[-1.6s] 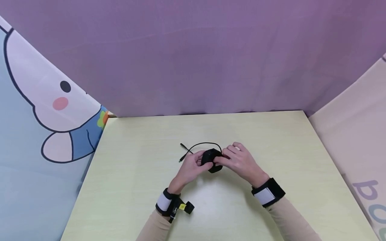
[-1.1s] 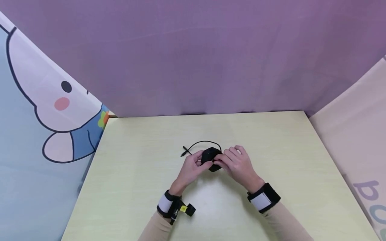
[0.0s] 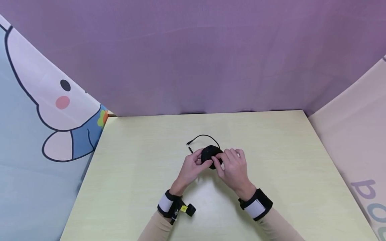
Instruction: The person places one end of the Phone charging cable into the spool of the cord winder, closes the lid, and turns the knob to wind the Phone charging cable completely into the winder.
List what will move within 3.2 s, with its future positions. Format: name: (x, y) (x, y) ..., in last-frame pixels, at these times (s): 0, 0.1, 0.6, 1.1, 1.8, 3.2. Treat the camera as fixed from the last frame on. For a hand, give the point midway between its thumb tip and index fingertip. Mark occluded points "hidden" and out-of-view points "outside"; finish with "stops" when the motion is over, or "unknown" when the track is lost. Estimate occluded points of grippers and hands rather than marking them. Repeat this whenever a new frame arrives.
black phone charging cable: (206, 135) (207, 135) (209, 133) (210, 133) (209, 135) (215, 137)

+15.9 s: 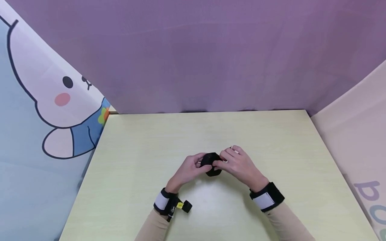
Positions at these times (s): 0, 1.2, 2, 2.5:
black phone charging cable: (230, 148) (224, 151) stops
left hand: (210, 161) (208, 157) stops
right hand: (214, 166) (211, 159) stops

